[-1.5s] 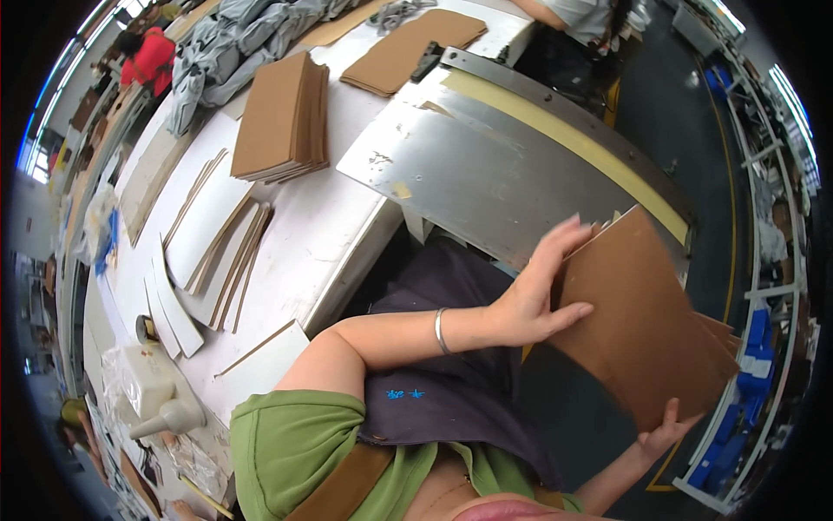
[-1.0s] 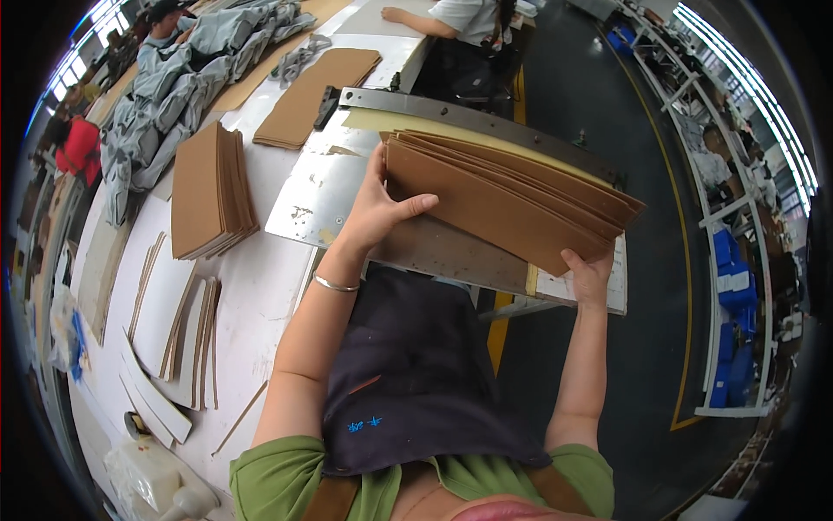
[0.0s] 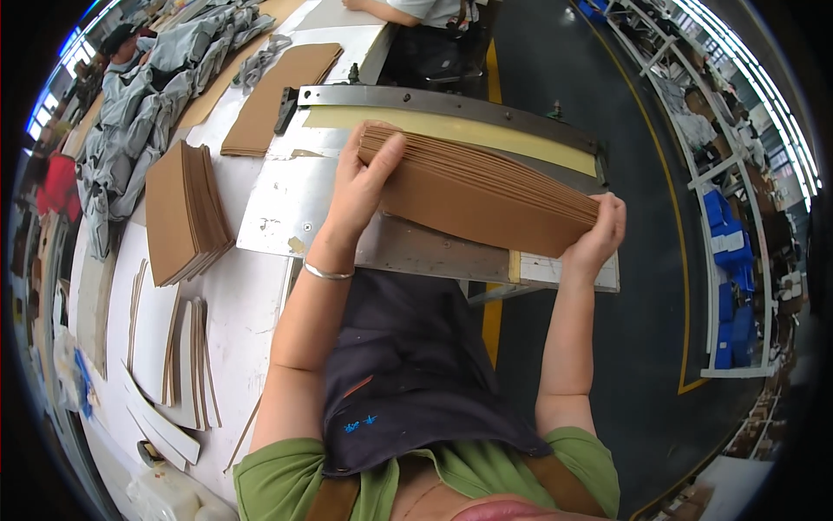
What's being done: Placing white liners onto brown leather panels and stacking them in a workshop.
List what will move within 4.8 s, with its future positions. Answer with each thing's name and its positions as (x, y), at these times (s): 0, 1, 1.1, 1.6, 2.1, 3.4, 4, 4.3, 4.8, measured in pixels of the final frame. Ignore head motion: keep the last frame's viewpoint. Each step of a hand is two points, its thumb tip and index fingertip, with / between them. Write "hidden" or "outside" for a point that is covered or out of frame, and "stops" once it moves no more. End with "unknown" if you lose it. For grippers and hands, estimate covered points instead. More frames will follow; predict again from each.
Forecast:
stack of brown leather panels: (484, 193) (122, 186) (147, 201) (161, 213) stops
fanned stack of white-lined panels: (154, 333) (154, 333) (154, 333) (154, 333) (160, 324) (78, 324) (312, 230) (330, 233) (313, 234)
left hand: (402, 138)/(399, 128) (117, 236)/(127, 220) (140, 243)/(149, 235) (161, 248)/(169, 243) (149, 368)/(144, 375) (70, 362)/(54, 362) (225, 227)/(192, 197) (354, 282)/(344, 220) (363, 277)/(353, 224)
right hand: (610, 199)/(593, 200) (466, 131)/(451, 133) (451, 146)/(442, 150) (437, 155)/(433, 163) (450, 154)/(447, 160) (440, 160)/(440, 165) (502, 173)/(471, 147) (475, 211)/(475, 184) (612, 220)/(613, 240)

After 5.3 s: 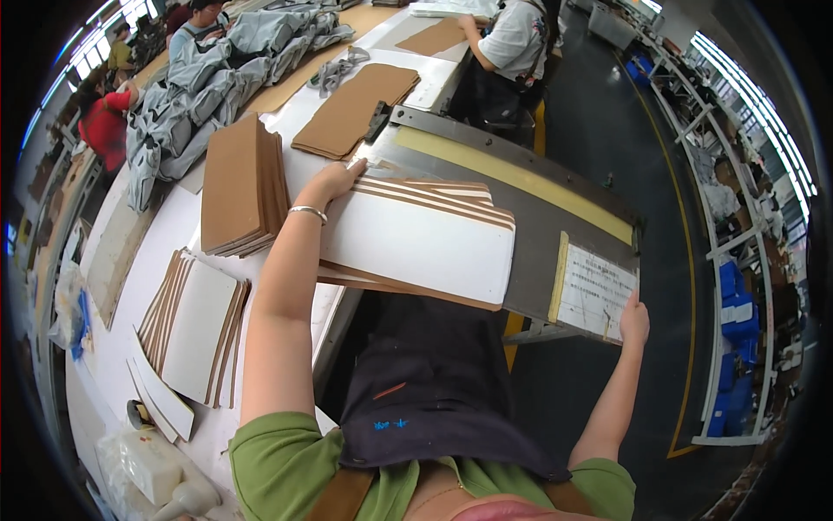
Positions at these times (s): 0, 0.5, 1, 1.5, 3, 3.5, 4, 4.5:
brown leather panel with white liner: (414, 247) (414, 247) (415, 244) (390, 249) (534, 207) (534, 212) (545, 277) (525, 202)
left hand: (366, 160)/(344, 176) (354, 162)/(337, 178) (401, 289)/(404, 241) (371, 287)/(377, 243) (518, 221)/(524, 189) (519, 223)/(527, 194) (526, 282)/(559, 283) (520, 225)/(517, 183)
right hand: (634, 286)/(630, 304) (636, 280)/(631, 296) (499, 266)/(504, 242) (483, 256)/(488, 242) (562, 220)/(562, 199) (565, 220)/(561, 204) (556, 232)/(541, 220) (559, 232)/(561, 206)

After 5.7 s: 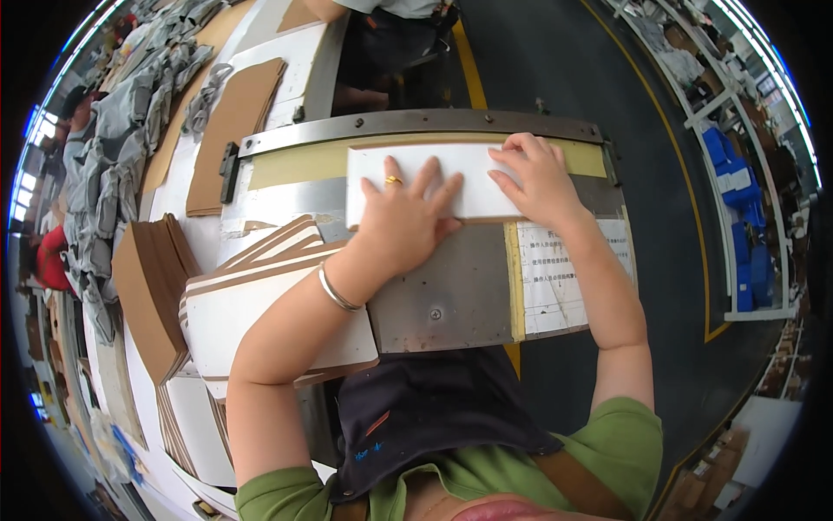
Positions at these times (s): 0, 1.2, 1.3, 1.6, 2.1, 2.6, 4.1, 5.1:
brown leather panel with white liner: (445, 182) (548, 291) (558, 297) stops
brown leather panel with white liner: (277, 320) (276, 301) (273, 289) (90, 281) (448, 158) (448, 172) (481, 189) (445, 174)
left hand: (451, 223)/(457, 176) (293, 344)/(273, 308) (259, 327)/(259, 304) (97, 353)/(97, 318) (458, 201)/(453, 154) (450, 205)/(451, 162) (499, 266)/(515, 203) (446, 209)/(453, 170)
right hand: (497, 175)/(492, 151) (563, 337)/(561, 302) (465, 363)/(450, 335) (358, 366)/(332, 335) (495, 205)/(491, 168) (495, 179)/(489, 146) (545, 170)/(544, 151) (495, 179)/(489, 147)

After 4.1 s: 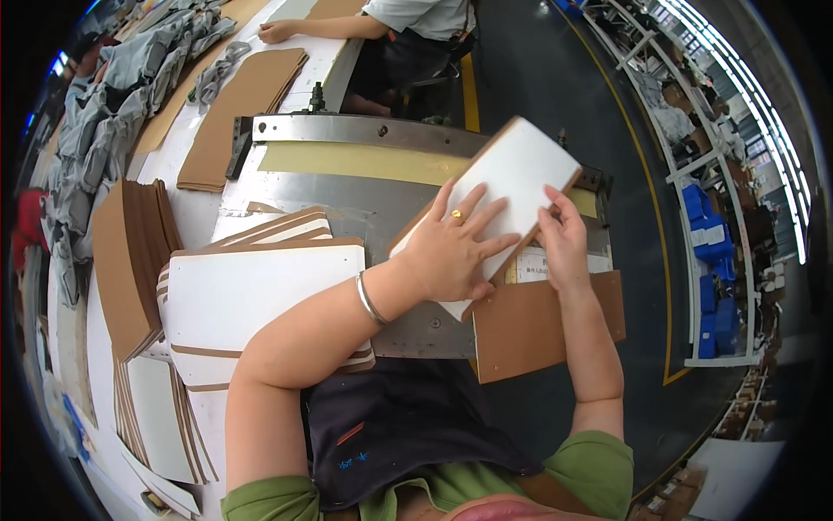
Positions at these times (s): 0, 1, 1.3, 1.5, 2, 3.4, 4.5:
brown leather panel with white liner: (487, 215) (454, 196) (452, 200) (468, 220) (501, 126) (544, 322) (544, 322)
brown leather panel with white liner: (265, 300) (265, 300) (265, 300) (265, 300) (265, 306) (457, 164) (451, 196)
left hand: (495, 288)/(517, 232) (450, 228)/(461, 192) (444, 234)/(460, 199) (417, 285)/(447, 230) (287, 342)/(291, 289) (476, 212)/(488, 160) (455, 229)/(465, 189)
right hand: (546, 206)/(547, 189) (498, 208)/(497, 178) (489, 204)/(492, 169) (485, 211)/(485, 164) (565, 186)/(567, 153) (413, 446)/(383, 421) (493, 210)/(489, 182)

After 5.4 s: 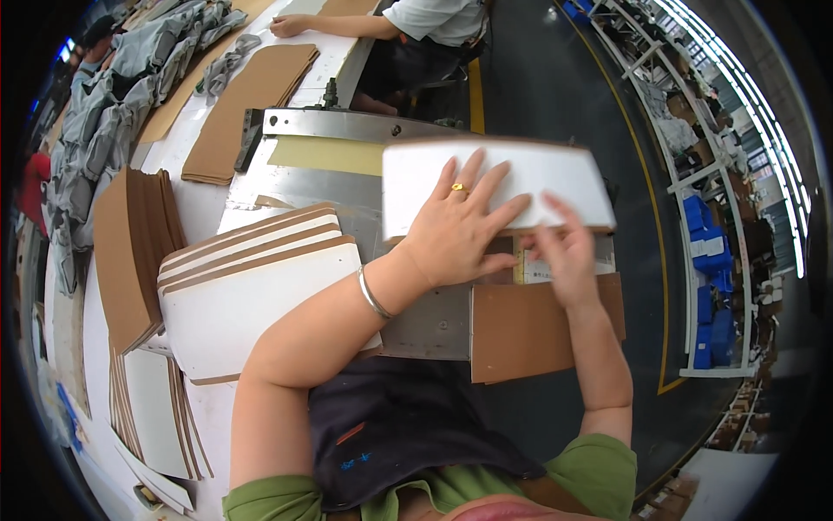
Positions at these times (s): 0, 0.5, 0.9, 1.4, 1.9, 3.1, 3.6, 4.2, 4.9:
brown leather panel with white liner: (497, 189) (452, 190) (464, 198) (459, 195) (463, 207) (536, 334) stops
brown leather panel with white liner: (264, 311) (264, 311) (264, 311) (264, 311) (264, 311) (162, 247) (461, 172) (468, 194) (473, 217)
left hand: (513, 259)/(528, 200) (470, 237)/(480, 195) (479, 248)/(491, 209) (464, 231)/(468, 189) (461, 247)/(475, 206) (141, 322)/(161, 302) (487, 242)/(494, 199) (459, 233)/(458, 180) (466, 260)/(472, 199)
right hand: (537, 226)/(533, 202) (499, 212)/(500, 179) (514, 217)/(517, 187) (505, 206)/(503, 177) (493, 202)/(495, 172) (515, 373)/(516, 341) (432, 445)/(410, 425) (491, 208)/(489, 178) (486, 185)/(489, 166)

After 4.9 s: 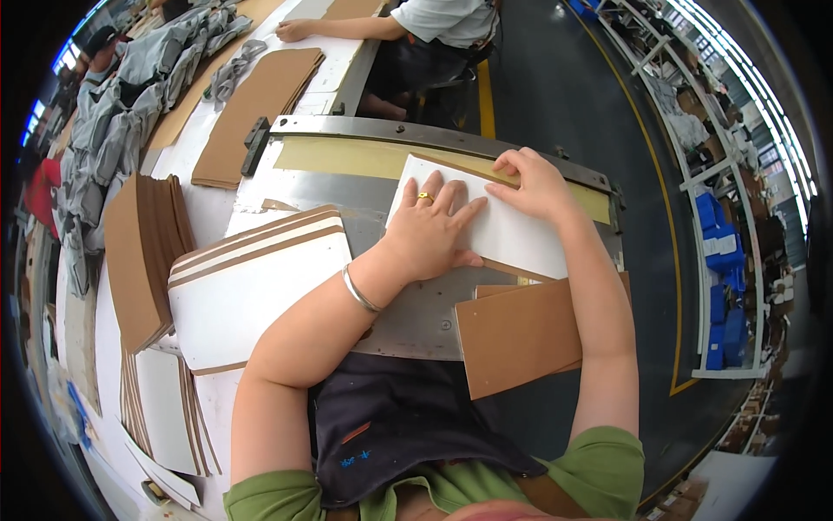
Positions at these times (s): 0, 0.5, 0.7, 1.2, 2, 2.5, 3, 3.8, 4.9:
brown leather panel with white liner: (482, 218) (523, 162) (483, 205) (463, 190) (475, 222) (554, 332) (542, 335) stops
brown leather panel with white liner: (264, 301) (264, 301) (264, 301) (264, 301) (264, 301) (275, 301) (168, 168) (463, 189) (579, 140)
left hand: (475, 261)/(480, 199) (518, 247)/(528, 175) (475, 256)/(477, 200) (468, 230)/(466, 181) (359, 326)/(374, 251) (276, 338)/(281, 293) (244, 234)/(216, 177) (466, 207)/(467, 170) (496, 200)/(488, 143)
right hand: (494, 185)/(498, 166) (557, 209)/(573, 170) (519, 254)/(514, 240) (511, 211)/(505, 182) (498, 218)/(495, 173) (604, 358)/(607, 329) (525, 362)/(515, 328) (504, 207)/(501, 179) (604, 151)/(606, 127)

